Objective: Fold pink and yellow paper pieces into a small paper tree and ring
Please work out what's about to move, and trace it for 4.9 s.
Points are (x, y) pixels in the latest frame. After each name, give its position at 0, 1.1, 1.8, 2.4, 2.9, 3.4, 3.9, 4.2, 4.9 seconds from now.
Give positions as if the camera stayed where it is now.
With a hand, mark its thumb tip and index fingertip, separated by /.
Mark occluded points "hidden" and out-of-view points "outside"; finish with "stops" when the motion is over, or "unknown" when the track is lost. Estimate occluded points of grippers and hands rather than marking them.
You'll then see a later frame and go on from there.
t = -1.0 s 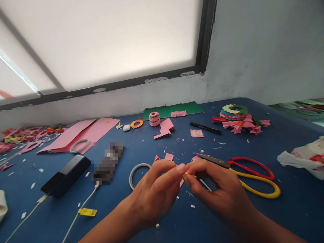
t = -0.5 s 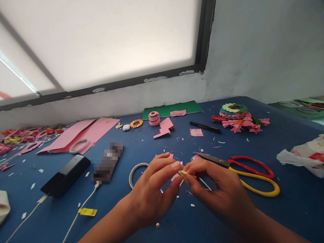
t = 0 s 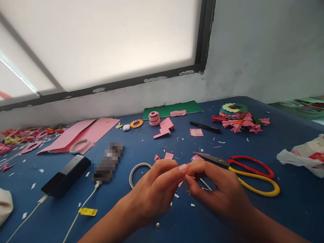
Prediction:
folded yellow paper piece: hidden (185, 174) (183, 170) (180, 171) (179, 174) (181, 170) (183, 173) (184, 175) (179, 168)
white tape backing strip: hidden hidden hidden hidden (172, 168) (175, 160) (184, 162) (179, 158) (168, 149)
left hand: (176, 180)/(186, 168) (176, 178)/(180, 164) (176, 169)/(164, 149) (179, 172)/(165, 154) (178, 175)/(164, 155) (181, 175)/(165, 154) (182, 181)/(176, 164) (182, 182)/(176, 162) (179, 170)/(163, 148)
right hand: (189, 175)/(187, 180) (190, 174)/(188, 181) (186, 173)/(188, 177) (184, 178)/(183, 181) (184, 179)/(183, 181) (186, 170)/(185, 173) (188, 174)/(181, 177) (188, 175)/(180, 177) (185, 172)/(184, 177)

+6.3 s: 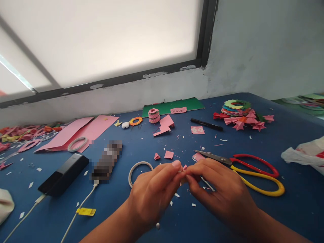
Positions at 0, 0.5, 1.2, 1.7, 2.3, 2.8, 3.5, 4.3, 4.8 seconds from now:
white tape backing strip: (180, 167) (179, 168) (176, 166) hidden hidden (175, 171) hidden hidden hidden
left hand: (176, 180)/(179, 163) (179, 188)/(181, 172) (179, 177)/(179, 160) (180, 176)/(184, 165) (182, 183)/(186, 171) (180, 176)/(177, 161) (181, 184)/(184, 175) (182, 180)/(185, 174) (181, 185)/(184, 178)

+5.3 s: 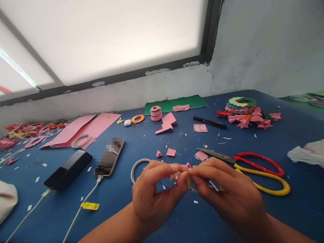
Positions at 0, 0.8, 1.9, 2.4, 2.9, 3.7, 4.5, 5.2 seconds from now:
folded yellow paper piece: (189, 180) (189, 178) (187, 172) (188, 170) (193, 150) (189, 149) (189, 148) (186, 153)
white tape backing strip: (172, 177) (169, 171) (174, 154) (176, 149) hidden hidden (154, 158) (159, 145)
left hand: (183, 177)/(181, 169) (181, 173)/(178, 162) (191, 176)/(174, 148) (185, 168)/(170, 145) (168, 155)/(167, 144) (169, 151)/(171, 140) (156, 159)/(158, 145) (160, 151)/(162, 140)
right hand: (193, 174)/(187, 178) (192, 172)/(188, 178) (194, 173)/(192, 180) (194, 169)/(195, 175) (199, 148)/(200, 153) (194, 148)/(194, 152) (193, 147)/(194, 151) (190, 151)/(190, 155)

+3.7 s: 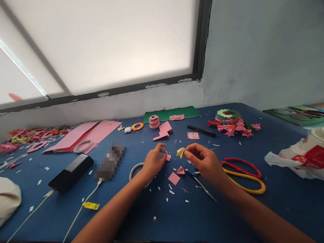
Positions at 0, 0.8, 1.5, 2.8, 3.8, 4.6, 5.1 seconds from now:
folded yellow paper piece: (181, 153) (181, 152) (178, 155) (160, 191) (167, 179) (175, 166) (175, 168)
white tape backing strip: hidden (151, 161) (156, 150) hidden (154, 178) (150, 193) (152, 198)
left hand: (165, 156)/(167, 146) (153, 162)/(156, 150) (157, 155)/(159, 146) (159, 157)/(168, 145) (158, 151)/(162, 144) (176, 170)/(176, 164) (177, 174)/(178, 166)
right hand: (184, 151)/(185, 155) (183, 151)/(185, 155) (181, 153)/(181, 157) (161, 186)/(164, 189) (169, 175)/(172, 178) (180, 165)/(180, 165) (183, 165)/(179, 169)

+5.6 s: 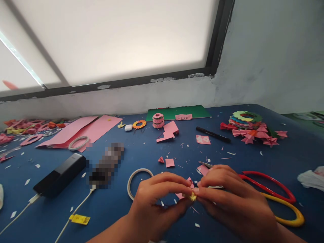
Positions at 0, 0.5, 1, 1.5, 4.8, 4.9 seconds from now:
folded yellow paper piece: (193, 197) (199, 206) (204, 214) (205, 223) (211, 232) (212, 232)
left hand: (193, 200)/(199, 196) (202, 213)/(204, 206) (202, 221)/(206, 221) (200, 228)/(209, 229) outside/(213, 239) outside/(211, 238)
right hand: (200, 190)/(196, 196) (204, 205)/(198, 214) (207, 205)/(210, 220) (212, 222)/outside (221, 229)/outside (219, 223)/(212, 242)

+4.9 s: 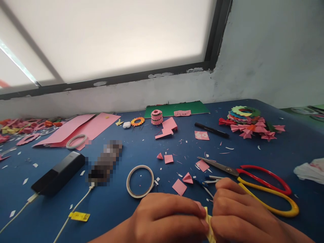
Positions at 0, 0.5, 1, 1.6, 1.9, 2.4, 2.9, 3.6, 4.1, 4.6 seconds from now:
folded yellow paper piece: (209, 226) (208, 225) (194, 192) (184, 193) (185, 189) (187, 190) (188, 189) (187, 189) (183, 186) (173, 172)
white tape backing strip: hidden hidden outside outside outside outside outside outside (144, 238) (141, 220)
left hand: (210, 240)/(208, 233) (210, 231)/(214, 220) (201, 212)/(195, 193) (193, 201)/(188, 193) (191, 199)/(190, 191) (190, 199)/(193, 189) (194, 197)/(191, 192) (194, 199)/(191, 190) (188, 190)/(184, 175) (180, 178)/(175, 163)
right hand: (217, 218)/(210, 236) (217, 212)/(212, 225) (200, 187)/(200, 194) (199, 196)/(191, 200) (202, 195)/(191, 198) (202, 194)/(194, 194) (200, 189)/(195, 198) (199, 199)/(189, 197) (220, 181)/(216, 184) (219, 206)/(222, 210)

